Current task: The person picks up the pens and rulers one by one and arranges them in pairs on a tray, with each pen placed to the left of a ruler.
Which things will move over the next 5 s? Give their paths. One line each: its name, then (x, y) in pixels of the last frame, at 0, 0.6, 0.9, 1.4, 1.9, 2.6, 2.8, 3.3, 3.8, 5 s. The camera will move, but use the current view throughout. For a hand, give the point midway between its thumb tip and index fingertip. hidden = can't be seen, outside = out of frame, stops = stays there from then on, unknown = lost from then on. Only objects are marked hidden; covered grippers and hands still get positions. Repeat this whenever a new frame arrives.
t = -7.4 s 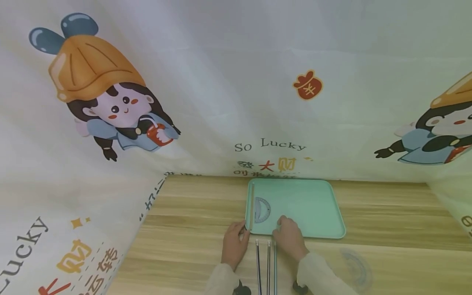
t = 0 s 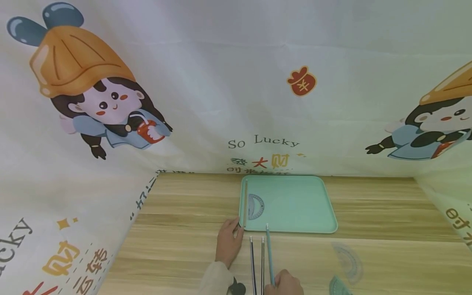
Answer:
teal pencil: (270, 255) (271, 250) (270, 248) (270, 244) (271, 239) (270, 234) (271, 229) (271, 220) (268, 214) (266, 201)
right hand: (265, 278) (264, 273) (263, 270) (264, 265) (263, 259) (263, 253) (264, 248) (262, 241) (260, 234) (260, 219)

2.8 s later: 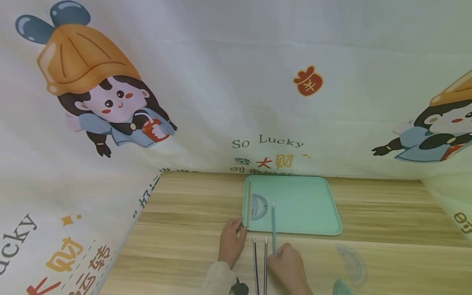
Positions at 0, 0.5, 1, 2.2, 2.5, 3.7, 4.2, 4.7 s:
teal pencil: (274, 229) (274, 221) (272, 215) (270, 201) (270, 200) (271, 204) stops
right hand: (267, 249) (265, 241) (263, 234) (263, 220) (263, 217) stops

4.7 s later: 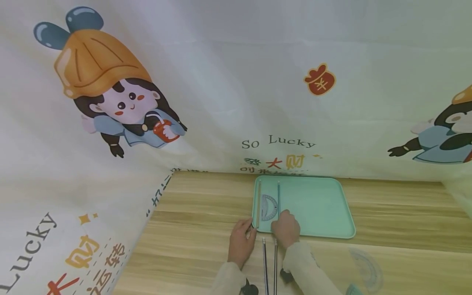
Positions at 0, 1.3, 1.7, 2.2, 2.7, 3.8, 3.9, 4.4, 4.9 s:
right hand: (270, 217) (270, 217) (271, 218) (271, 216) (271, 217) (273, 225) (273, 226) (275, 233) (280, 238)

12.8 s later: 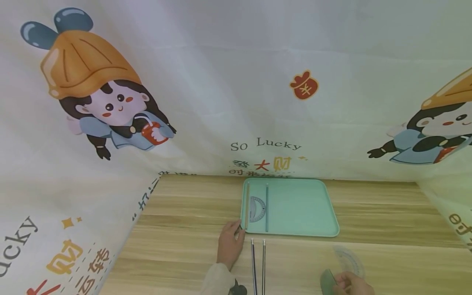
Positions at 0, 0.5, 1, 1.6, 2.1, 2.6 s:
green protractor: hidden (324, 281) (321, 278) (315, 274) (310, 268) (306, 261)

